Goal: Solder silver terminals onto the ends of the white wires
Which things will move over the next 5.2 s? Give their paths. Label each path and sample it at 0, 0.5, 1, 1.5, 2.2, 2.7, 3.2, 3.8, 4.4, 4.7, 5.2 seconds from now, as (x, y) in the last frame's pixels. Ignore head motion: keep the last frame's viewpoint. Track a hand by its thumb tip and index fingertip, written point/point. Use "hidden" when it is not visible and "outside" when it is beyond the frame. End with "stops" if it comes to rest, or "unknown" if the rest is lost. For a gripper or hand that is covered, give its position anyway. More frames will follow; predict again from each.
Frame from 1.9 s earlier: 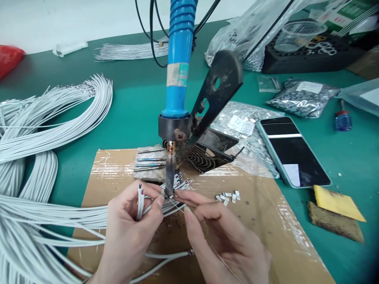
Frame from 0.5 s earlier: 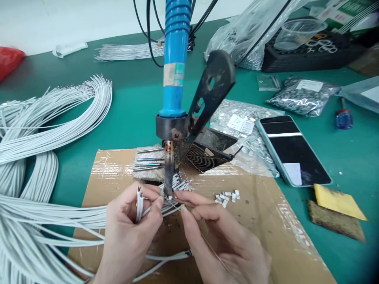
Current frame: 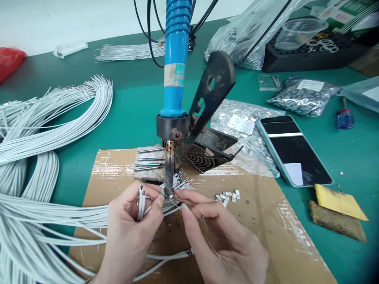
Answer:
bunch of white wires: (142, 205) (144, 205) (147, 209) (147, 211) (144, 209) (143, 210) (142, 212) (142, 215) (143, 216) (143, 216) (141, 210)
thin solder wire: (192, 216) (203, 234) (214, 234) (212, 238) (210, 243) (213, 242) (208, 250) (220, 246) (218, 250) (218, 249) (213, 222)
left hand: (160, 194)/(161, 204) (164, 196)/(161, 203) (172, 199)/(163, 207) (178, 206)/(166, 213) (173, 202)/(162, 211) (167, 201)/(159, 214) (167, 202)/(159, 217) (176, 212)/(163, 222) (174, 214)/(167, 221) (176, 213)/(167, 222) (169, 205)/(162, 211)
right hand: (185, 209)/(187, 225) (185, 207)/(187, 223) (187, 195)/(176, 200) (180, 200)/(177, 214) (181, 206)/(179, 222) (179, 204)/(179, 224) (180, 214)/(167, 214) (184, 209)/(179, 220) (183, 208)/(184, 226) (182, 209)/(185, 228) (212, 213)/(204, 210)

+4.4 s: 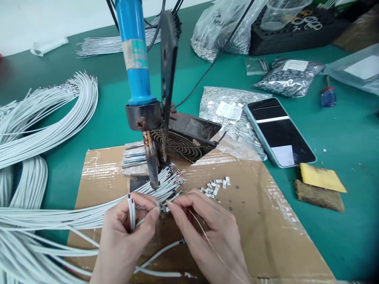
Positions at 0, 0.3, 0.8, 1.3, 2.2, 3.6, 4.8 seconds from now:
bunch of white wires: (132, 213) (132, 213) (130, 207) (131, 203) (130, 203) stops
thin solder wire: (206, 237) (206, 236) (201, 210) (187, 221) stops
left hand: (163, 207)/(156, 214) (164, 206)/(156, 215) (158, 199)/(151, 206) (158, 195)/(151, 201) (149, 189)/(151, 198) stops
right hand: (172, 200)/(173, 218) (171, 201)/(175, 220) (201, 201)/(192, 200) (178, 208)/(179, 218) (176, 203)/(179, 218) (176, 205)/(179, 223) (174, 202)/(178, 220)

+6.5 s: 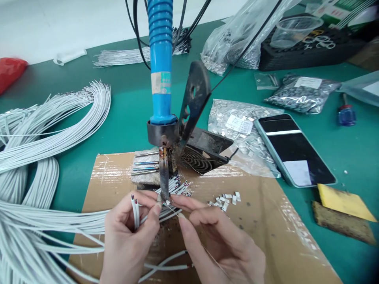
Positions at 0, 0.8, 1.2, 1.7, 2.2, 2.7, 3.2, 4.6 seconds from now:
bunch of white wires: (136, 214) (136, 215) (143, 221) (169, 260) (156, 253) (153, 259) (155, 269) (143, 278)
thin solder wire: (194, 235) (198, 238) (231, 257) outside outside outside outside outside
small silver terminal: hidden hidden hidden (225, 210) (230, 234) (168, 258) (172, 275) (169, 274)
left hand: (159, 202)/(159, 211) (158, 204)/(159, 212) (167, 214)/(164, 221) (185, 269)/(182, 277) (167, 249)/(164, 247) (170, 261)/(162, 273) (174, 272)/outside (174, 265)/(162, 281)
right hand: (182, 217)/(186, 233) (179, 218)/(182, 229) (224, 205)/(221, 213) (228, 215)/(222, 212) (233, 238)/(229, 234) (172, 254)/(163, 258) (175, 268)/(167, 274) (176, 275)/(163, 278)

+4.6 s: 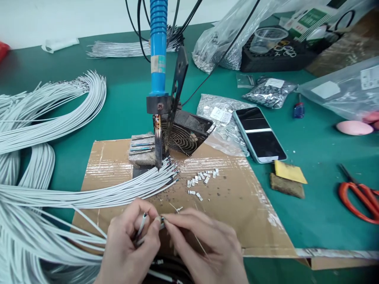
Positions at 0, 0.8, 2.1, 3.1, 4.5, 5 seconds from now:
bunch of white wires: (142, 226) (138, 223) (141, 224) (141, 230) (139, 212) (138, 213)
thin solder wire: (195, 236) (205, 222) (198, 230) (198, 230) (207, 221) (207, 222)
small silver terminal: (162, 222) (163, 221) (165, 227) (164, 218) (163, 208) (167, 206)
left hand: (167, 214)/(157, 229) (164, 217)/(155, 228) (168, 222)/(156, 234) (155, 216)/(154, 225) (163, 208)/(155, 216) (162, 212)/(160, 216)
right hand: (168, 223)/(157, 224) (173, 213)/(169, 214) (173, 225)/(158, 223) (168, 215)/(160, 219) (174, 205)/(171, 206) (172, 204)/(165, 207)

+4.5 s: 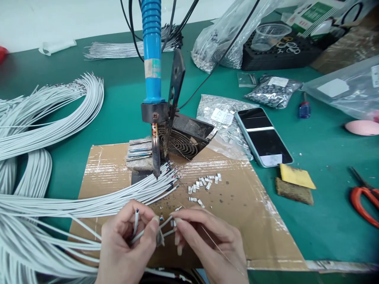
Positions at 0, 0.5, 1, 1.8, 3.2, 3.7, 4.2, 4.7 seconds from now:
bunch of white wires: (136, 225) (136, 226) (135, 223) (134, 196) (132, 183) stops
thin solder wire: (208, 237) (209, 238) (207, 240) (196, 208) (180, 197) (179, 197) (183, 204) (183, 204)
small silver terminal: (162, 219) (166, 218) (166, 217) (162, 192) (161, 180) stops
left hand: (162, 219)/(154, 228) (160, 224)/(159, 229) (160, 222)/(158, 228) (156, 196)/(155, 199) (150, 182)/(153, 183) (151, 181)/(153, 184) stops
right hand: (173, 217)/(170, 218) (171, 216)/(164, 219) (172, 216)/(167, 223) (195, 194)/(193, 210) (174, 190)/(175, 201) stops

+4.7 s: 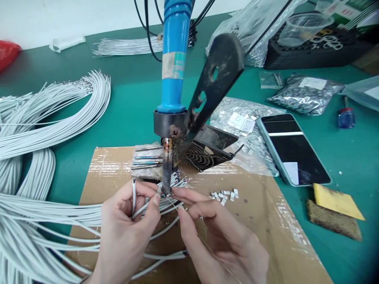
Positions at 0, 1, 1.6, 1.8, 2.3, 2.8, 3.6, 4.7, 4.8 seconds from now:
bunch of white wires: (134, 198) (135, 200) (134, 201) (134, 201) (134, 201) (135, 202) (136, 202) (137, 208) (139, 212)
thin solder wire: (195, 231) (198, 234) (198, 235) (199, 235) (199, 236) (199, 236) (201, 237) (239, 239) (243, 245)
small silver terminal: (168, 195) (168, 196) (168, 196) (168, 196) (168, 196) (168, 197) (169, 198) (169, 204) (172, 209)
left hand: (160, 198)/(161, 202) (156, 197)/(158, 203) (155, 197)/(158, 204) (155, 198)/(159, 205) (155, 196)/(159, 202) (155, 198)/(159, 204) (165, 198)/(161, 201) (163, 207)/(161, 213) (165, 212)/(163, 218)
right hand: (181, 208)/(184, 225) (180, 208)/(183, 224) (181, 209)/(182, 221) (180, 208)/(182, 223) (179, 208)/(181, 221) (179, 206)/(181, 220) (177, 205)/(179, 217) (202, 200)/(201, 206) unknown

